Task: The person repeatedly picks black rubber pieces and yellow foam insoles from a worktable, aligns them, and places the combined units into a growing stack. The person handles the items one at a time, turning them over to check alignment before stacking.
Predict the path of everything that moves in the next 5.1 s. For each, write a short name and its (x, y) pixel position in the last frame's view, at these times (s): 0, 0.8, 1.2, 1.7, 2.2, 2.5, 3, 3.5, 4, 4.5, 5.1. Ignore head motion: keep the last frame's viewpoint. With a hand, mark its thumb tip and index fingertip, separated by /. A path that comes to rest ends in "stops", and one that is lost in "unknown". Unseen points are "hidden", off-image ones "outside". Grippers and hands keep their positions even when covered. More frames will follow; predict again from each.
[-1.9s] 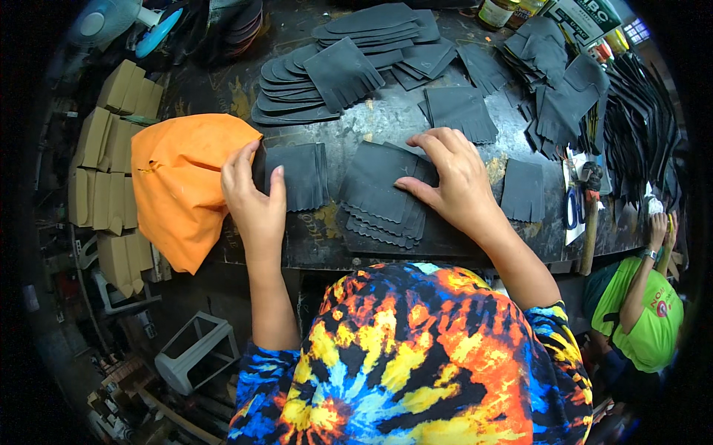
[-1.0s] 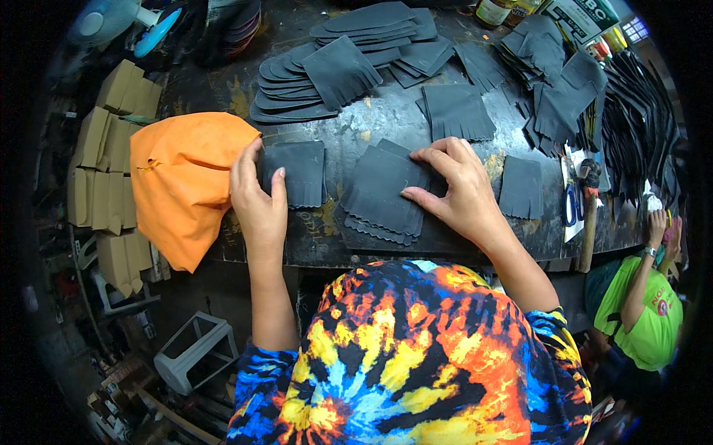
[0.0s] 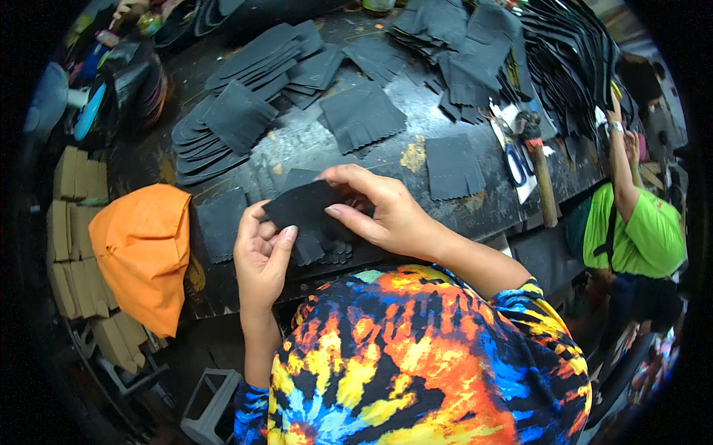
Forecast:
black fringed rubber piece: (303, 209) (361, 108) stops
black fringed rubber piece: hidden (315, 206) (310, 195) (348, 223) (383, 151) (410, 136) (427, 123) (473, 68) stops
black fringed rubber piece: hidden hidden hidden hidden (318, 212) (318, 212) (318, 212) (318, 212) (318, 210) (314, 217) (346, 158)
left hand: (291, 230)/(277, 203) (284, 211)/(269, 191) (298, 220)/(293, 216) (309, 234)/(303, 196) (294, 222)/(276, 180) (293, 224)/(273, 181) (293, 222)/(274, 183) (291, 214)/(283, 199) (282, 214)/(269, 179) (264, 214)/(249, 185) (292, 225)/(274, 188)
right hand: (333, 210)/(324, 181) (383, 95)/(384, 63) (337, 197)/(328, 165) (365, 206)/(356, 186) (403, 141)/(388, 119) (436, 138)/(425, 104) (455, 132)/(446, 96) (488, 61)/(507, 32) (339, 196)/(340, 171) (345, 204)/(332, 191) (363, 142)/(337, 117)

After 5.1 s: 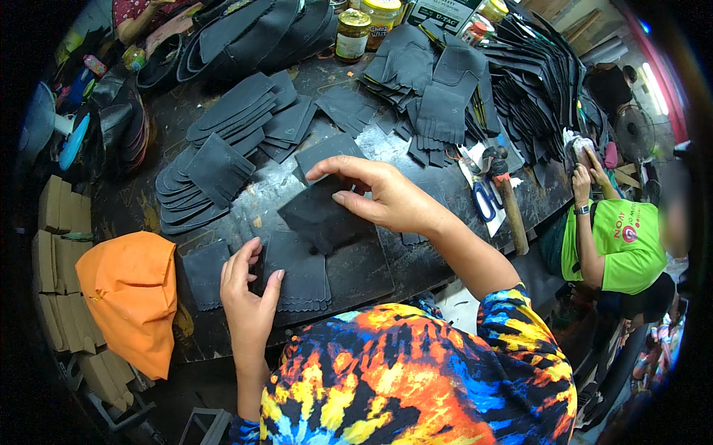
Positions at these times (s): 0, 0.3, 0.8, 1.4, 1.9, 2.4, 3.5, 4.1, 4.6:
black fringed rubber piece: (323, 215) (346, 163) (333, 170) stops
black fringed rubber piece: (296, 267) (296, 267) (296, 267) (294, 263) (297, 265) (385, 193) (441, 124) hidden hidden
black fringed rubber piece: hidden hidden hidden hidden hidden (295, 269) (303, 274) (443, 123) (445, 121)
left hand: (276, 275)/(258, 241) (278, 274)/(260, 241) (261, 269)/(252, 238) (278, 278)/(255, 240) (275, 279)/(250, 243) (273, 278)/(260, 241) (275, 274)/(274, 269) (259, 266)/(254, 240) (274, 271)/(263, 241)
right hand: (338, 199)/(313, 176) (367, 151)/(352, 123) (362, 167)/(354, 154) (314, 262)/(309, 231) (311, 266)/(303, 236) (393, 183)/(390, 157) (315, 268)/(302, 238) (447, 118)/(445, 90) (332, 260)/(325, 238)

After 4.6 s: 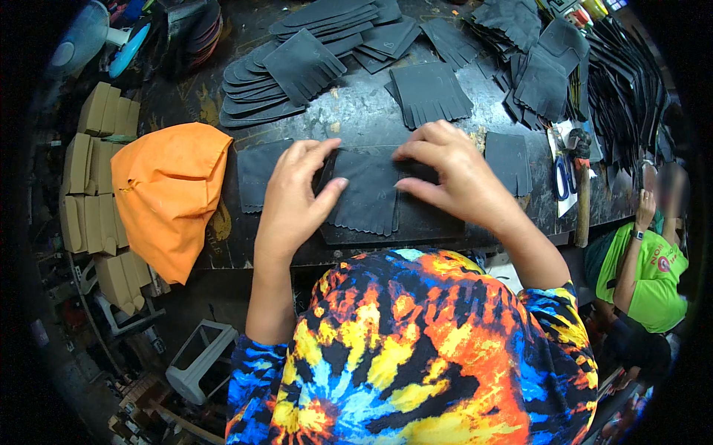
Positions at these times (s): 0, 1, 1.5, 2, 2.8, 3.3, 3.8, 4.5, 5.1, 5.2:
black fringed rubber piece: (364, 189) (432, 150) (464, 107) (451, 45) (508, 17) stops
black fringed rubber piece: hidden (377, 190) (377, 190) (377, 190) (363, 192) (389, 204) (427, 210) (536, 95) stops
black fringed rubber piece: (303, 67) (303, 67) (303, 67) (303, 67) (303, 67) (300, 69) (304, 112) (381, 176) (389, 175) (390, 175)
left hand: (342, 182)/(337, 147) (380, 210)/(369, 158) (376, 193)/(368, 156) (370, 188)/(362, 152) (336, 174)/(317, 136) (282, 77)/(262, 44) (268, 104)/(256, 90) (361, 168)/(345, 129) (365, 167)/(347, 124) (365, 166)/(347, 123)
right hand: (408, 184)/(407, 158) (449, 130)/(441, 112) (490, 103)/(485, 78) (479, 44)/(462, 6) (389, 193)/(396, 158) (401, 198)/(389, 183) (427, 210)/(411, 183) (552, 109)/(564, 81) (554, 118)/(568, 88) (554, 118)/(568, 88)

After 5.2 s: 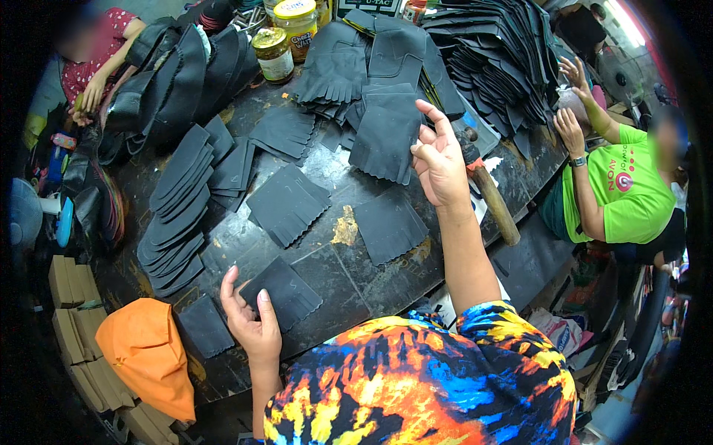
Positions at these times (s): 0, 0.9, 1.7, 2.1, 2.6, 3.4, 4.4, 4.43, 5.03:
black fringed rubber piece: (333, 69) (333, 69) (333, 69) (333, 69) (333, 69) (326, 70) (327, 73) (326, 75) (392, 229)
black fringed rubber piece: (385, 145) (374, 154) (419, 143) (412, 154) (414, 170) (373, 93) (372, 84) (363, 85) (403, 223)
right hand: (412, 148)/(418, 103) (401, 150)/(407, 102) (447, 144)/(457, 100) (441, 153)/(450, 109) (442, 156)/(432, 122) (351, 76)/(354, 43) (343, 52)/(353, 29) (342, 49)/(353, 30) (394, 197)/(398, 153)

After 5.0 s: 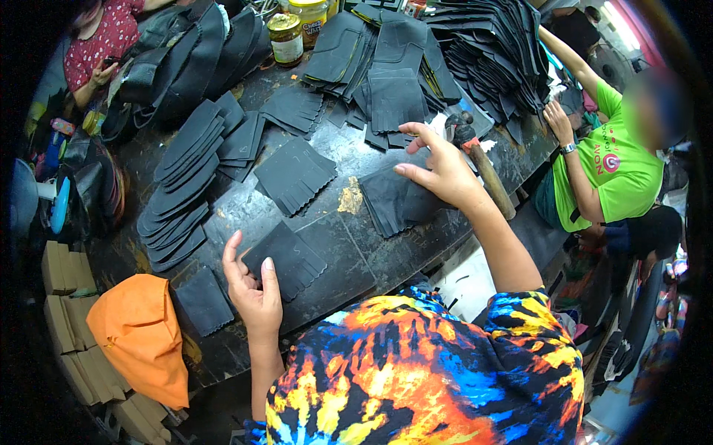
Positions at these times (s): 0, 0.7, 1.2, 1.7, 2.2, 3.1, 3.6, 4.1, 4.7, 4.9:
stack of black fringed rubber pieces: (204, 301) (204, 301) (204, 301) (204, 301) (204, 301) (208, 299) (210, 298) (183, 281) (194, 280) (190, 278)
black fringed rubber piece: (410, 191) (391, 184) (390, 185) (393, 171) (395, 100) (386, 101) stops
left hand: (267, 261)/(235, 233) (267, 260)/(237, 233) (267, 260)/(233, 232) (267, 260)/(236, 234) (253, 264)/(223, 235) (217, 282)/(180, 268) (209, 300)/(186, 290) (170, 284)/(167, 259) (172, 281)/(176, 256) (172, 280)/(174, 257)
right hand: (400, 170)/(403, 129) (406, 163)/(394, 126) (410, 161)/(401, 121) (411, 157)/(401, 110) (382, 120)/(379, 92) (303, 230)/(278, 205) (302, 234)/(278, 209) (297, 236)/(275, 210) stops

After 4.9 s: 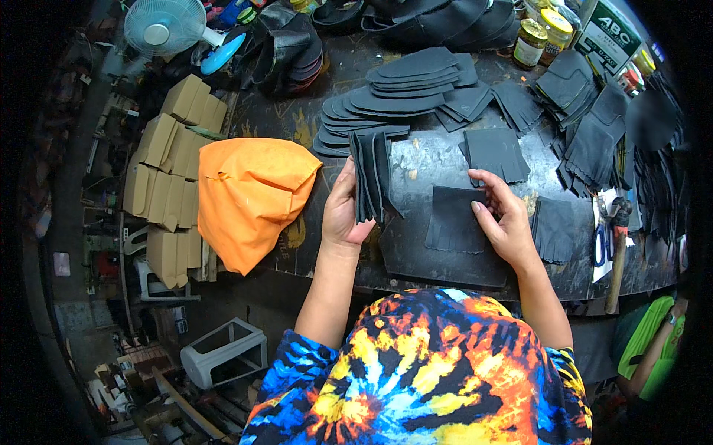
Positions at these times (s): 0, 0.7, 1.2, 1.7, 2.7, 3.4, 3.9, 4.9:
stack of black fringed rubber pieces: (372, 177) (387, 171) (372, 169) (430, 189) (413, 181) (470, 203) (539, 166) (650, 200)
black fringed rubber piece: (458, 219) (457, 218) (460, 218) (498, 200) (622, 197) (572, 80) (589, 89) (589, 89)
left hand: (348, 167)/(364, 151) (357, 165)/(368, 143) (360, 175)/(353, 146) (409, 188)/(413, 160) (398, 180)/(400, 155) (463, 193)/(466, 161) (529, 157)/(528, 116) (381, 177)/(373, 151)
right hand: (476, 207)/(473, 174) (475, 207)/(473, 173) (470, 210)/(470, 171) (512, 195)/(522, 156) (628, 195)/(640, 162) (581, 83)/(583, 49) (565, 174)/(549, 129) (657, 195)/(666, 172)

